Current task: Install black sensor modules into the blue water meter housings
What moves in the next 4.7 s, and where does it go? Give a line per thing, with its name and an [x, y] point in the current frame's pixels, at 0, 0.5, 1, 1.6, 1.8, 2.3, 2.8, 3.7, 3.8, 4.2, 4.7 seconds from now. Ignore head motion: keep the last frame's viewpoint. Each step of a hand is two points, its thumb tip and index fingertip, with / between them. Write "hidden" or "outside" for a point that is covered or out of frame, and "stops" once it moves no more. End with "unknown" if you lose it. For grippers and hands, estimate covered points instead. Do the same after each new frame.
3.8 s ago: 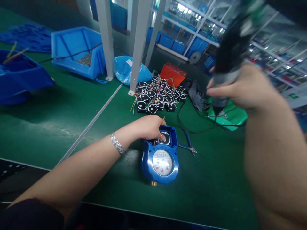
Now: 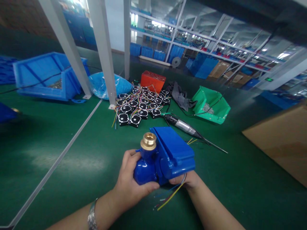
blue water meter housing: [163, 158] [161, 155] [159, 155] [164, 158] [164, 158] [164, 158] [164, 159] [162, 157] [162, 158] [155, 157] [161, 157]
left hand: [155, 182]/[142, 153] [154, 177]/[147, 149] [153, 172]/[145, 149] [153, 179]/[145, 150] [154, 179]/[145, 149] [154, 181]/[146, 148] [156, 182]/[147, 150] [156, 180]/[148, 148] [156, 180]/[149, 149] [148, 165]/[143, 145] [143, 151]/[148, 144]
right hand: [171, 183]/[158, 152] [166, 175]/[157, 151] [164, 173]/[157, 148] [170, 184]/[164, 151] [169, 186]/[161, 152] [167, 183]/[163, 151] [167, 182]/[158, 150] [164, 180]/[156, 149] [163, 179]/[157, 151] [175, 174]/[163, 141] [171, 159]/[158, 150]

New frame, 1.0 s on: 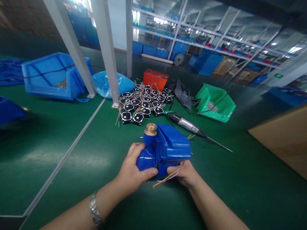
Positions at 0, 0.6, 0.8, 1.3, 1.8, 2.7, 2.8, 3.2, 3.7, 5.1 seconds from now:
blue water meter housing: [162, 152] [166, 156] [166, 155] [166, 155] [166, 156] [163, 155] [163, 155] [156, 154] [160, 153] hidden
blue water meter housing: [10, 111] [10, 111] [10, 111] [10, 111] [10, 111] [10, 111] [10, 111] [10, 111] [10, 111] outside
left hand: [156, 169]/[148, 146] [157, 175]/[148, 148] [157, 176]/[148, 147] [157, 178]/[149, 146] [160, 178]/[150, 148] [159, 177]/[151, 145] [159, 177]/[152, 147] [152, 162]/[146, 142] [146, 149]/[151, 142] outside
right hand: [167, 170]/[160, 145] [173, 181]/[167, 149] [172, 183]/[164, 150] [170, 180]/[166, 148] [170, 179]/[161, 147] [167, 176]/[159, 147] [167, 176]/[160, 149] [178, 171]/[166, 139] [174, 156]/[160, 148] unknown

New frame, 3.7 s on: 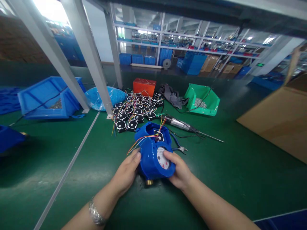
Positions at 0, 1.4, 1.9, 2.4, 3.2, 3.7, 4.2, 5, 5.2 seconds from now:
blue water meter housing: [154, 153] hidden hidden [238, 156] stops
blue water meter housing: [9, 139] outside outside [68, 163] [150, 171] [147, 168] stops
blue-handled cutting pliers: [178, 146] [178, 146] [178, 146] [178, 146] [175, 136] [172, 124] [149, 139] stops
left hand: [140, 151]/[145, 145] outside outside [67, 161]/[63, 148] [146, 161]/[135, 138] [143, 160]/[134, 139] [141, 161]/[134, 141] stops

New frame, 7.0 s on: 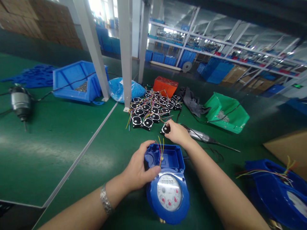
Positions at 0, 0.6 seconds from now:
black sensor module with wires: [166, 129] [170, 137]
right hand: [168, 134]/[168, 126] [165, 140]/[171, 138]

